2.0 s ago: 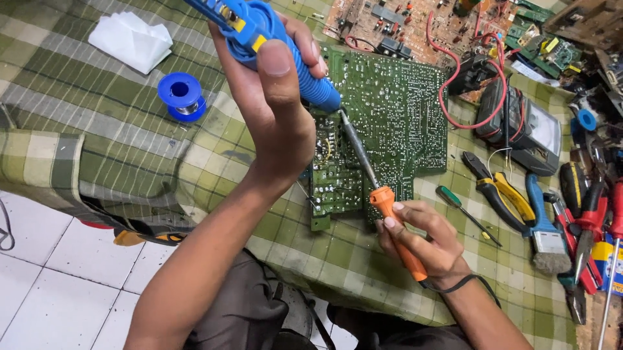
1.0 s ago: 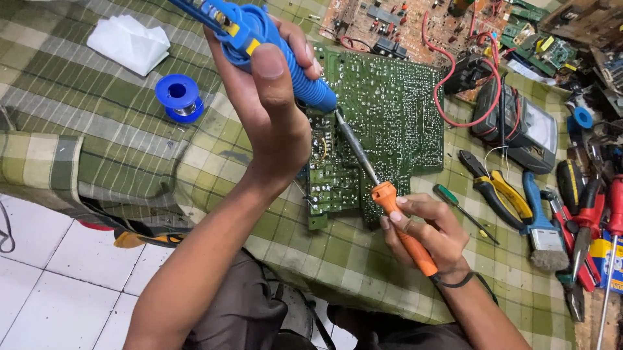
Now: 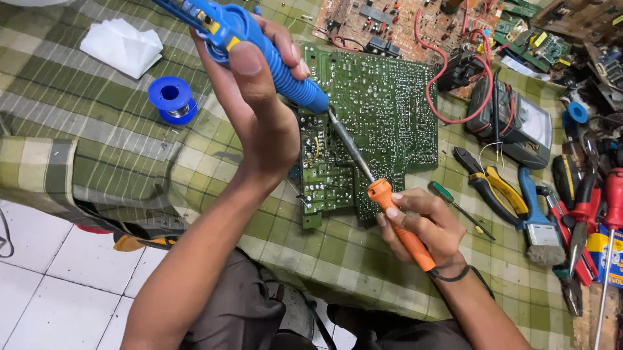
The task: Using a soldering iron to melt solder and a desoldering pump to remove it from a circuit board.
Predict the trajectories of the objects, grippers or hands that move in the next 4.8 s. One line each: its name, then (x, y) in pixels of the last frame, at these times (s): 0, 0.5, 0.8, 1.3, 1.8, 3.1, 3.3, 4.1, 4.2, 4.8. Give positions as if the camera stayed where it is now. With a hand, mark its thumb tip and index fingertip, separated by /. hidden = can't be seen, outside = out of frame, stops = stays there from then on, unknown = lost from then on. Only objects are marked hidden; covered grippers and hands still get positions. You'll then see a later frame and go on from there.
blue desoldering pump: (234, 31) outside (317, 26) (347, 62) outside outside outside hidden outside (136, 42)
orange-handled soldering iron: (381, 192) (384, 191) (387, 191) (387, 192) (517, 180) (471, 329) (430, 324) outside (538, 148) (406, 169)
left hand: (249, 51)/(258, 28) (262, 3)/outside outside outside outside outside outside unknown
right hand: (386, 215)/(393, 214) (390, 214)/(397, 216) (391, 214)/(399, 217) (390, 216)/(399, 217) (523, 206)/(542, 206) outside outside outside (555, 202)/(576, 171) (431, 184)/(432, 182)

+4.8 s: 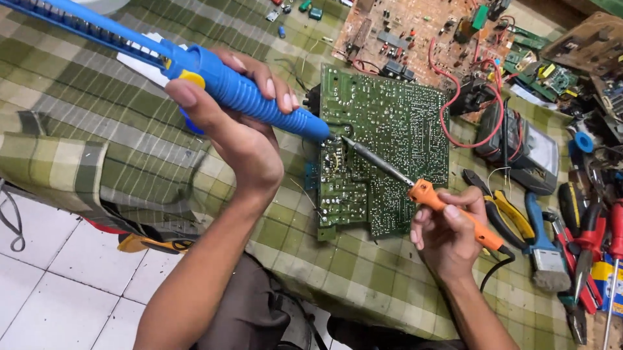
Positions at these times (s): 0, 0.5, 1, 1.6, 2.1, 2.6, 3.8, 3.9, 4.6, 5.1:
blue desoldering pump: (204, 74) (224, 73) (217, 74) (225, 74) (227, 73) (230, 74) (233, 75) (233, 75) (255, 73) (305, 82)
orange-handled soldering iron: (422, 192) (419, 195) (418, 188) (414, 195) (404, 208) (396, 215) stops
left hand: (175, 96)/(243, 74) (203, 92)/(256, 76) (197, 92)/(253, 78) (208, 92)/(257, 79) (212, 91)/(260, 79) (215, 93)/(260, 80) (218, 93)/(262, 80) (218, 93)/(261, 80) (228, 77)/(273, 72) (279, 57)/(304, 57)
right hand: (446, 208)/(448, 206) (441, 212)/(444, 210) (441, 199)/(440, 198) (435, 211)/(439, 209) (418, 230)/(422, 229) (408, 241)/(411, 236) (399, 243)/(404, 240) stops

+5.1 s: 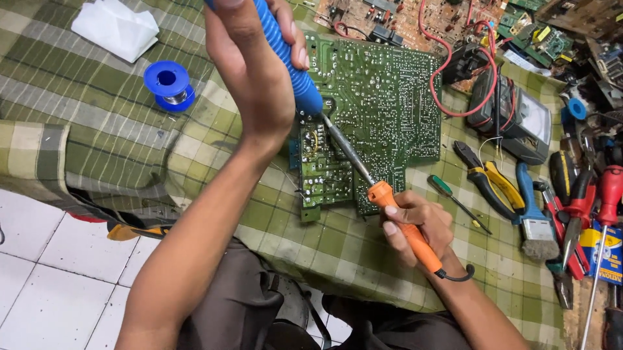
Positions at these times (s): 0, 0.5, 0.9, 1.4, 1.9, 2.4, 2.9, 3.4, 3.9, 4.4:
blue desoldering pump: (273, 37) (277, 27) outside (417, 129) (352, 324) outside outside (368, 138) (236, 4) (228, 13)
orange-handled soldering iron: (382, 194) (381, 195) (390, 195) (533, 176) (601, 286) (551, 330) (462, 343) (551, 178) (407, 184) (397, 181)
left hand: outside/(271, 7) outside/(280, 19) outside/(288, 9) (396, 157)/(370, 124) (301, 305)/(318, 306) (330, 334)/outside outside (436, 255)/(375, 186) (257, 17)/(285, 44) (240, 41)/(281, 59)
right hand: (390, 218)/(398, 219) (391, 218)/(397, 220) (403, 223)/(402, 215) (538, 218)/(520, 201) outside outside outside (572, 229)/(561, 201) (433, 211)/(430, 199) (422, 207)/(419, 196)

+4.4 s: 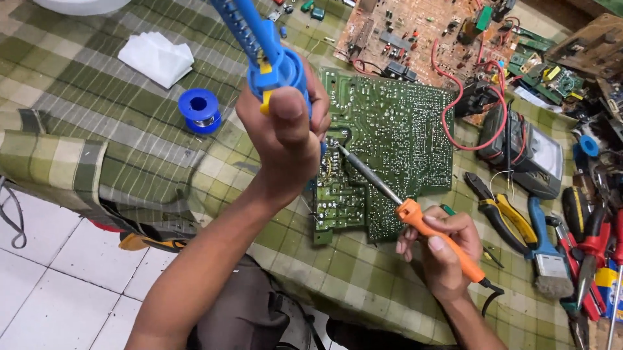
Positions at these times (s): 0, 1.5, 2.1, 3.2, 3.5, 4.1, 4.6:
blue desoldering pump: (276, 72) (287, 74) (288, 74) (283, 75) (282, 72) (253, 81) (257, 64)
orange-handled soldering iron: (410, 212) (394, 226) (388, 228) stops
left hand: (290, 102)/(313, 104) (306, 102)/(316, 110) (307, 103)/(316, 109) (301, 104)/(314, 112) (300, 98)/(310, 111) (246, 109)/(296, 96) (229, 84)/(296, 80)
right hand: (434, 239)/(431, 228) (406, 254)/(408, 248) (399, 255)/(400, 252) stops

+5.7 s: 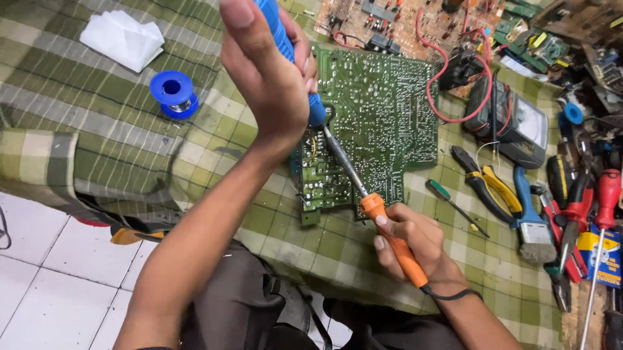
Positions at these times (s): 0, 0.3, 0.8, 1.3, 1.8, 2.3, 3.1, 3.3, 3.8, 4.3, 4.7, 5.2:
blue desoldering pump: (274, 27) outside (349, 269) outside outside (326, 82) (193, 40) (197, 48) (204, 52) (183, 51) (201, 9) (219, 4)
orange-handled soldering iron: (373, 206) (390, 215) outside (518, 349) (453, 319) (530, 188) (392, 187) (391, 191) (390, 193) (382, 200) (379, 205) (377, 205)
left hand: (235, 16)/(293, 45) (310, 11)/(319, 40) (326, 258)/(322, 253) (323, 333)/(314, 349) (372, 349)/outside (357, 177)/(350, 129) (165, 69)/(247, 62) (168, 75)/(249, 68) (172, 78)/(252, 73) (150, 80)/(240, 68) (159, 27)/(250, 36) (190, 24)/(264, 36)
right hand: (381, 235)/(385, 228) (404, 248)/(395, 234) outside outside outside/(447, 348) (537, 228)/(544, 209) (412, 215)/(413, 203) (412, 218)/(413, 206) (411, 215)/(409, 208) (397, 228)/(399, 219) (393, 234)/(394, 228) (392, 234)/(400, 235)

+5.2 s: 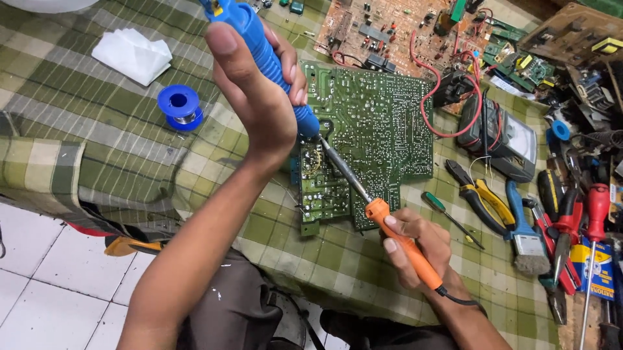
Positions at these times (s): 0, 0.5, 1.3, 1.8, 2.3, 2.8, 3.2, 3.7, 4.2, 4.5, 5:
blue desoldering pump: (243, 24) (258, 23) (354, 267) outside outside (353, 89) (249, 19) (260, 41) (252, 47) (250, 48) (259, 46)
orange-handled soldering iron: (378, 211) (378, 211) outside outside outside (592, 207) (415, 208) (389, 202) (398, 194) (398, 193) (393, 199)
left hand: (220, 41)/(279, 52) (246, 42)/(296, 60) (323, 270)/(326, 261) outside outside unknown
right hand: (392, 240)/(400, 240) (390, 238)/(398, 240) outside outside outside (600, 257)/(614, 238) (436, 229)/(436, 222) (404, 223)/(413, 219) (416, 207)/(418, 206) (419, 204)/(419, 205) (413, 214)/(415, 214)

